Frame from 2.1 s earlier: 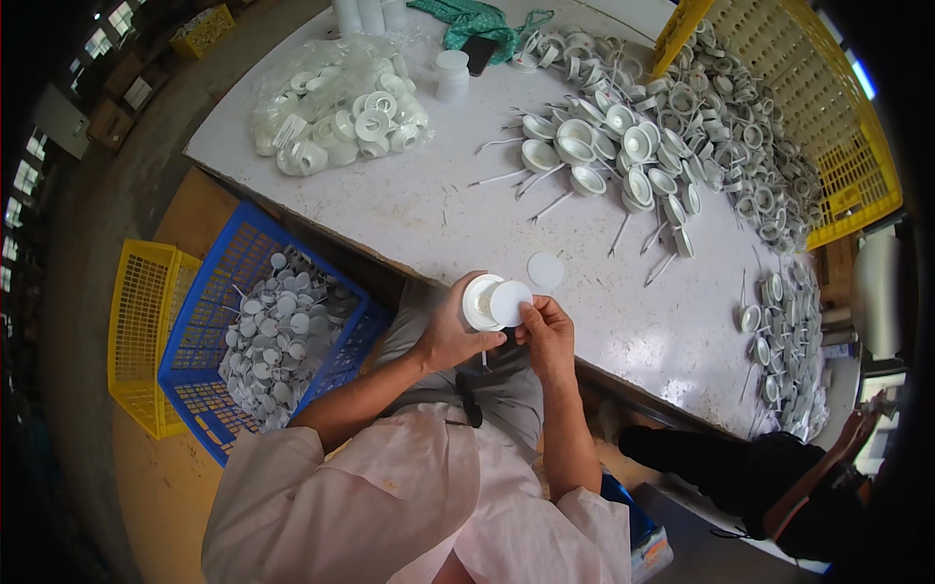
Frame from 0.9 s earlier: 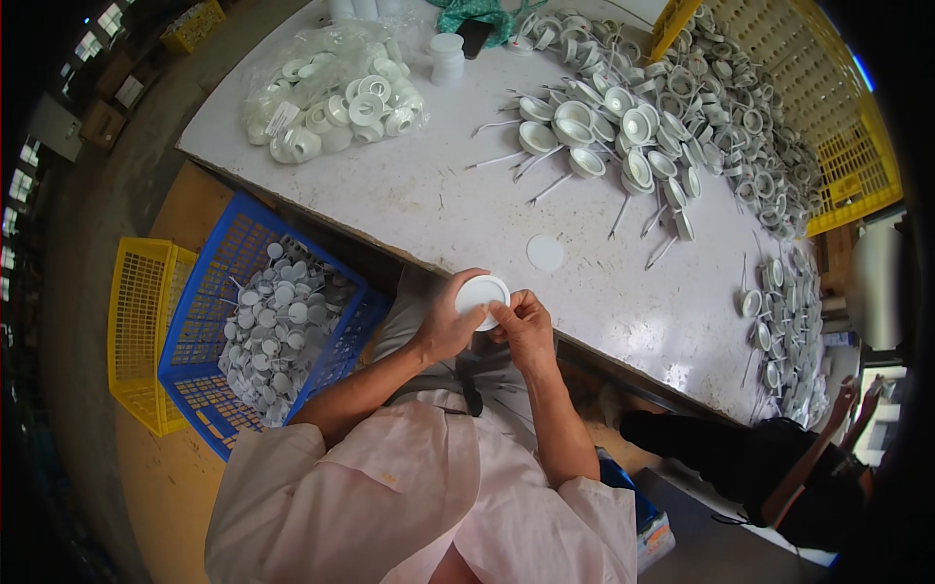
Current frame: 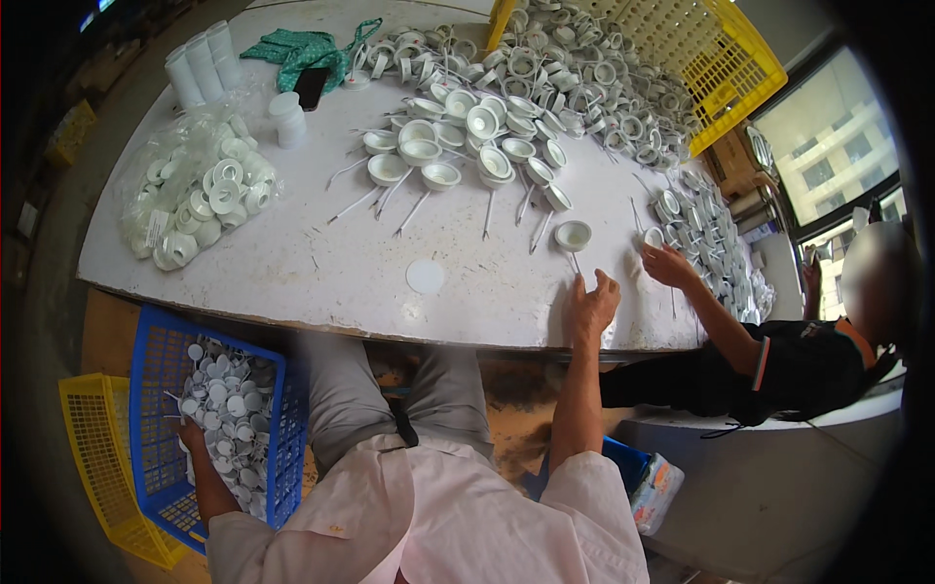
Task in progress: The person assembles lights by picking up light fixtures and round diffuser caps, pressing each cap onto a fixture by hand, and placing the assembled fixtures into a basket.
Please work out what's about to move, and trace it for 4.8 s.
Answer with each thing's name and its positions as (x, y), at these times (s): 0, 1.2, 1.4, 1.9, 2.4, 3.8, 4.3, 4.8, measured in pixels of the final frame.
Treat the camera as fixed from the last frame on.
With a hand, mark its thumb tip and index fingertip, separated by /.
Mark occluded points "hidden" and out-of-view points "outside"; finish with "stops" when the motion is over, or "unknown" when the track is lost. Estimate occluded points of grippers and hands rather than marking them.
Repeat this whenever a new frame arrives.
white light fixture with wire: (573, 235) (405, 317) (371, 315) (374, 328) (381, 321) (392, 324) (394, 327) (331, 340)
round white diffuser cap: (425, 276) (425, 276) (425, 276) (434, 269) (440, 282) (389, 328) (385, 331) (332, 340)
left hand: (185, 413)/(174, 414) (420, 345)/(387, 298) (390, 340)/(357, 301) (391, 351)/(360, 315) (398, 345)/(368, 302) (392, 338)/(378, 303) (382, 332)/(380, 305) (328, 336)/(326, 317)
right hand: (580, 278)/(593, 274) (420, 369)/(418, 368) (423, 335)/(428, 323) (430, 275)/(444, 263) (455, 280)/(447, 269) (417, 350)/(396, 335) (409, 354)/(392, 339) (444, 331)/(443, 305)

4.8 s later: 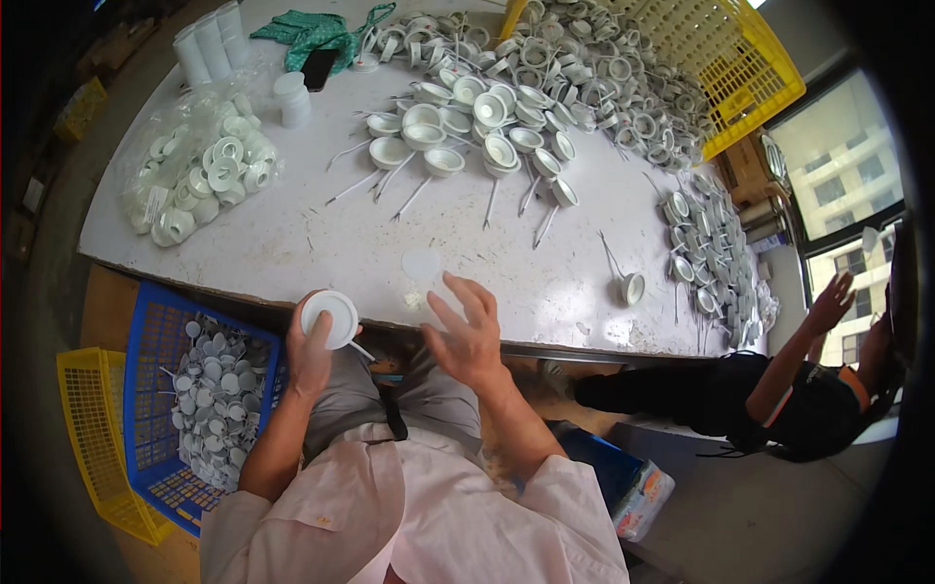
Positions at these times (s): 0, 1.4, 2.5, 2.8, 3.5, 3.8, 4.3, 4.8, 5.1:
white light fixture with wire: (631, 289) (383, 345) (361, 340) (365, 338) (313, 318) (319, 319) (374, 326) (380, 334) (377, 335)
round white diffuser cap: (422, 266) (422, 266) (433, 295) (436, 302) (445, 361) (446, 368) (402, 328) (379, 333) (376, 334)
left hand: (325, 315)/(325, 295) (386, 387)/(379, 317) (374, 374)/(359, 316) (377, 371)/(362, 312) (343, 349)/(307, 294) (347, 348)/(308, 292) (385, 366)/(358, 296) (384, 348)/(368, 305) (379, 344)/(368, 307)
right hand: (444, 319)/(444, 292) (396, 374)/(371, 310) (448, 303)/(438, 300) (443, 306)/(437, 304) (446, 373)/(448, 373) (442, 375)/(451, 370) (411, 330)/(406, 315) (385, 329)/(393, 310) (387, 332)/(394, 320)

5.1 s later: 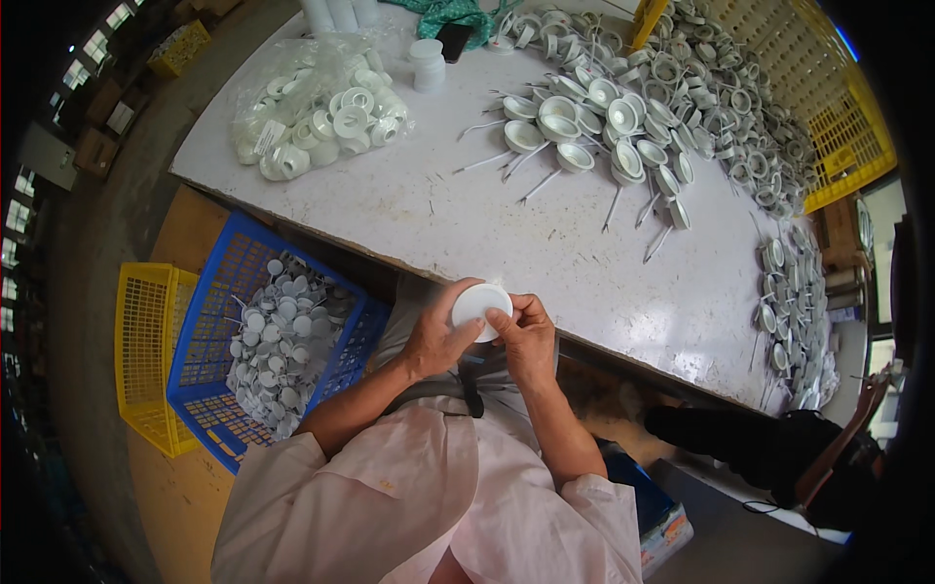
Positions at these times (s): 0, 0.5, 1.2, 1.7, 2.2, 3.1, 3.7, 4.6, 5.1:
round white diffuser cap: (482, 311) (461, 313) hidden hidden hidden hidden hidden hidden hidden
stack of white diffuser caps: (427, 64) (427, 64) (427, 64) (427, 64) (434, 72) (450, 132) (456, 189) (583, 236) (579, 233)
left hand: (481, 322)/(476, 283) (460, 308)/(461, 288) (275, 334)/(265, 333) (377, 83)/(383, 84) (431, 54)/(418, 73) (452, 108)/(440, 125) (455, 161)/(451, 175) (585, 215)/(571, 216) (576, 214)/(562, 213)
right hand: (490, 312)/(498, 302) (471, 314)/(481, 305) (469, 203)/(498, 157) (439, 106)/(472, 74) (426, 105)/(456, 62) (447, 165)/(463, 124) (451, 225)/(471, 177) (559, 268)/(602, 223) (700, 298)/(702, 312)

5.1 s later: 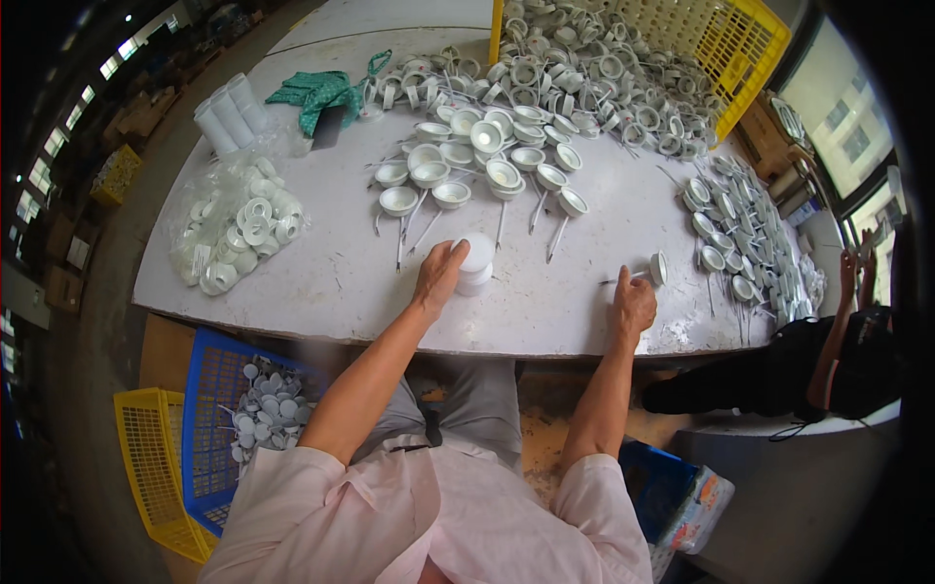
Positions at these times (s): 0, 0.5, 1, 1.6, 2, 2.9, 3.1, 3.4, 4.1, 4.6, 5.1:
white light fixture with wire: (657, 269) (583, 286) (418, 322) (401, 347) (393, 359) (414, 356) (408, 350) (412, 351) (410, 363) (410, 363) (302, 382)
round white diffuser cap: hidden hidden hidden (489, 256) (486, 256) (487, 321) (479, 322) (453, 345) (424, 359) (423, 362) (306, 384)
left hand: (465, 247)/(460, 249) (496, 349)/(496, 319) (451, 353)/(427, 300) (433, 372)/(405, 327) (428, 380)/(396, 335) (442, 377)/(415, 328) (438, 373)/(411, 324) (437, 379)/(418, 325) (424, 370)/(415, 334) (419, 359)/(422, 338) (294, 381)/(299, 373)
right hand: (628, 275)/(637, 287) (557, 332)/(555, 338) (501, 335)/(509, 330) (508, 243)/(517, 262) (507, 253)/(510, 271) (498, 324)/(497, 331) (492, 324)/(491, 333) (464, 345)/(464, 348) (432, 359)/(449, 355) (428, 360)/(446, 362) (589, 293)/(603, 292)

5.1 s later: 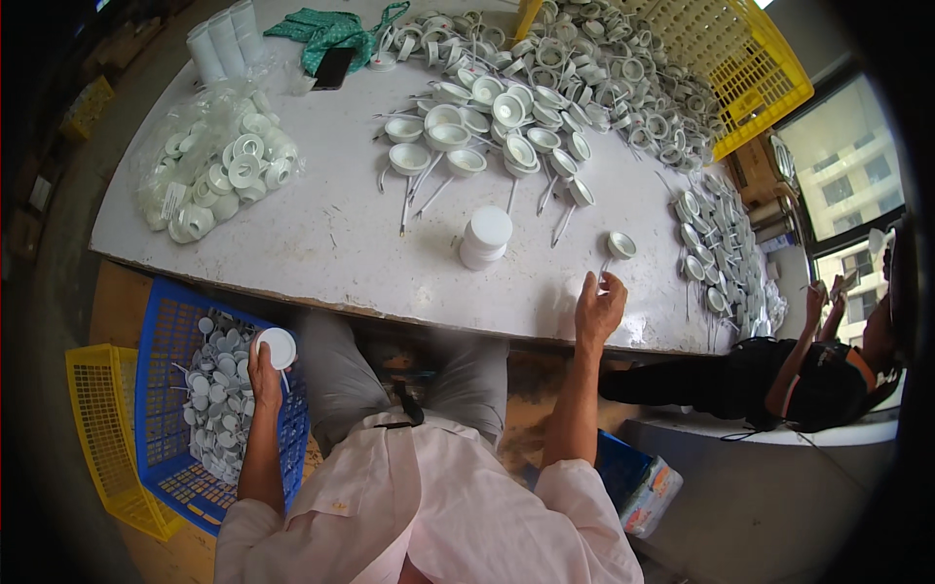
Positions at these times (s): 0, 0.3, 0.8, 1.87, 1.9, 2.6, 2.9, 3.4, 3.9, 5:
white light fixture with wire: (621, 245) (618, 245) (488, 308) (403, 337) (402, 338) (421, 322) (423, 322) (420, 327) (421, 328) hidden
round white diffuser cap: hidden hidden hidden (504, 231) (510, 234) (495, 295) (437, 325) (423, 325) (423, 327) hidden
left hand: (262, 345)/(266, 335) (209, 388)/(197, 383) (428, 370)/(418, 335) (420, 362)/(390, 313) (419, 361)/(389, 312) (436, 356)/(414, 299) (435, 342)/(421, 299) (421, 331)/(416, 300) (418, 324)/(418, 301) (187, 386)/(170, 381)
right hand: (585, 279)/(598, 279) (600, 278)/(606, 283) (487, 364)/(492, 365) (522, 230)/(522, 247) (528, 233)/(525, 249) (500, 307)/(498, 300) (461, 346)/(447, 327) (443, 357)/(428, 331) (444, 352)/(429, 334) (619, 256)/(625, 263)

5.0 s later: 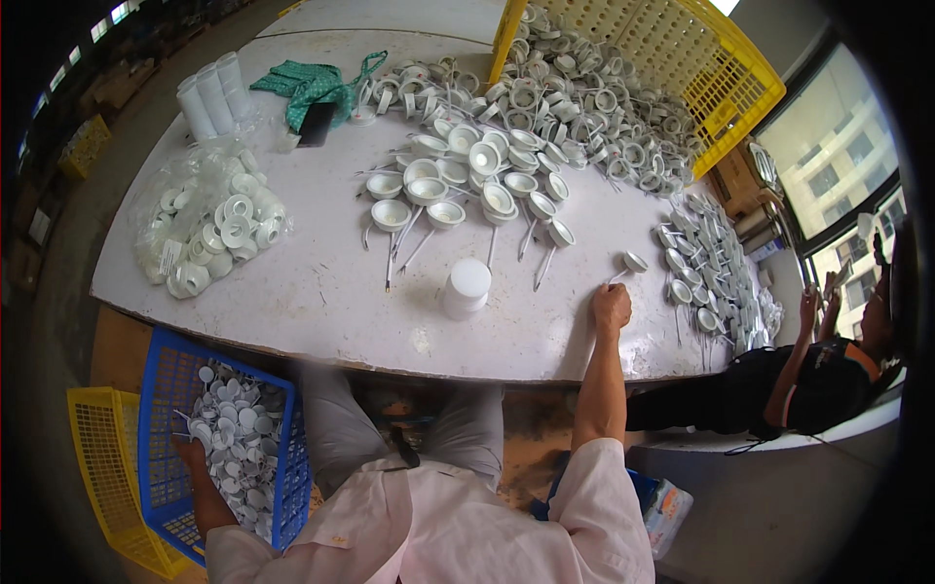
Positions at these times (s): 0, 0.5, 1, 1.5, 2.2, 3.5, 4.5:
white light fixture with wire: (634, 261) (527, 339) (431, 387) (399, 379) (377, 382) (397, 383) (355, 387)
round white diffuser cap: hidden hidden hidden hidden (496, 284) (421, 370) (356, 386)
left hand: (190, 435)/(173, 429) (424, 412)/(420, 384) (453, 413)/(426, 363) (432, 397)/(400, 356) (417, 397)/(384, 359) (422, 389)/(405, 349) (361, 395)/(347, 367)
right hand: (602, 287)/(609, 293) (505, 404)/(510, 407) (451, 453)/(453, 452) (484, 355)/(494, 354) (511, 285)/(508, 296) (433, 368)/(445, 371) (495, 331)/(501, 333)

